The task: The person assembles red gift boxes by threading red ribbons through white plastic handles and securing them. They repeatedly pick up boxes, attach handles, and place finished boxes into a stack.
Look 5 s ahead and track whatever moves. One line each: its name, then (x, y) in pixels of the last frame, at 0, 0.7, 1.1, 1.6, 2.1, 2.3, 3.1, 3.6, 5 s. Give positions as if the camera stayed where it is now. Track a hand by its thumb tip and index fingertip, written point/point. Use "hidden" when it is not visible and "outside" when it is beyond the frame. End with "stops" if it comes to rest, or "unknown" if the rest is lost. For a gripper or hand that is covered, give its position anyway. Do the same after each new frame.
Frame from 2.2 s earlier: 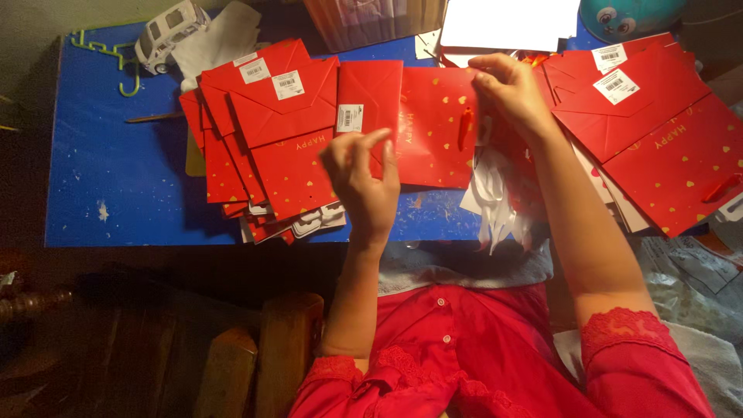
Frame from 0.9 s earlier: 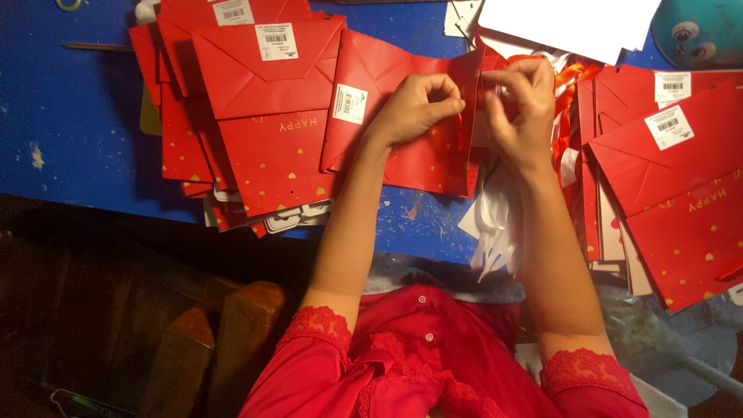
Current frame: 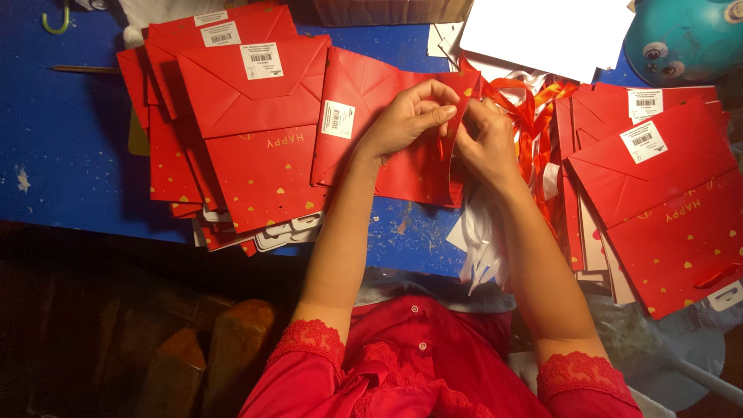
red satin ribbon handle: (442, 144) (439, 140) (479, 112) (437, 138) stops
left hand: (452, 109)/(454, 104) (450, 107)/(451, 100) (458, 110)/(452, 104) (455, 103)/(456, 92) (442, 102)/(448, 80) (446, 103)/(449, 81) (442, 94)/(436, 96) (441, 94)/(438, 97) (451, 103)/(444, 87)
right hand: (453, 120)/(455, 118) (486, 102)/(484, 117) (544, 87)/(542, 90) (457, 124)/(460, 102) (462, 118)/(468, 117) (463, 112)/(467, 108) (460, 113)/(461, 109) (457, 116)/(458, 110) (458, 111)/(462, 106)

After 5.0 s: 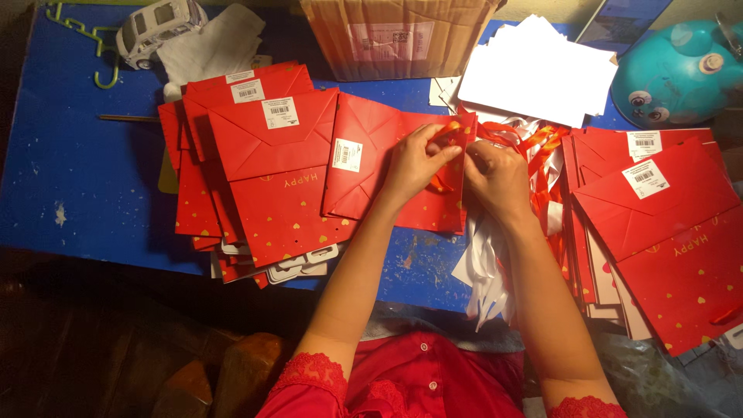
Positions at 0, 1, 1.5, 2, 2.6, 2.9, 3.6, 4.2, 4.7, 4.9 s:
red paper gift bag with gold hearts: (398, 164) (397, 165) (396, 164) (396, 165) (397, 164) (397, 164) (396, 163) (413, 142) (407, 142) (406, 141)
red satin ribbon handle: (439, 176) (438, 175) (436, 176) (437, 172) (437, 168) (436, 168) (422, 161) (426, 121) stops
left hand: (454, 148)/(448, 134) (446, 147)/(441, 147) (451, 152)/(448, 146) (449, 145)/(445, 141) (448, 145)/(444, 146) (449, 150)/(446, 142) (414, 123)/(392, 104) (460, 159)/(448, 156) (452, 149)/(445, 146) (454, 153)/(449, 149)
right hand: (461, 155)/(466, 150) (459, 159)/(462, 152) (460, 160)/(463, 154) (464, 156)/(469, 148) (466, 155)/(470, 149) (465, 154)/(469, 150) (467, 149)/(469, 151) (484, 150)/(476, 136) (466, 162)/(459, 151) (468, 156)/(463, 149)

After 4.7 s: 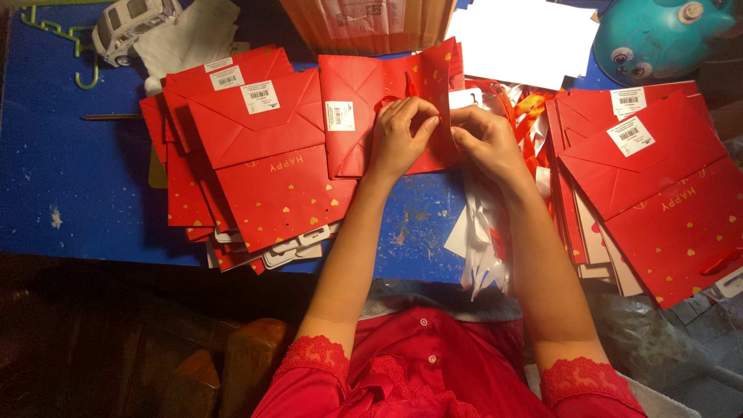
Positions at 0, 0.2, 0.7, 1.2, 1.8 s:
red satin ribbon handle: (410, 91) (413, 89) (415, 91) (410, 94) (453, 117)
left hand: (438, 118)/(431, 115) (440, 122)/(434, 118) (450, 126)/(437, 124) (445, 122)/(426, 130) (439, 119)/(428, 128)
right hand: (453, 131)/(445, 120) (455, 125)/(450, 119) (460, 122)/(461, 119) (445, 129)/(447, 123) (477, 106)/(483, 94)

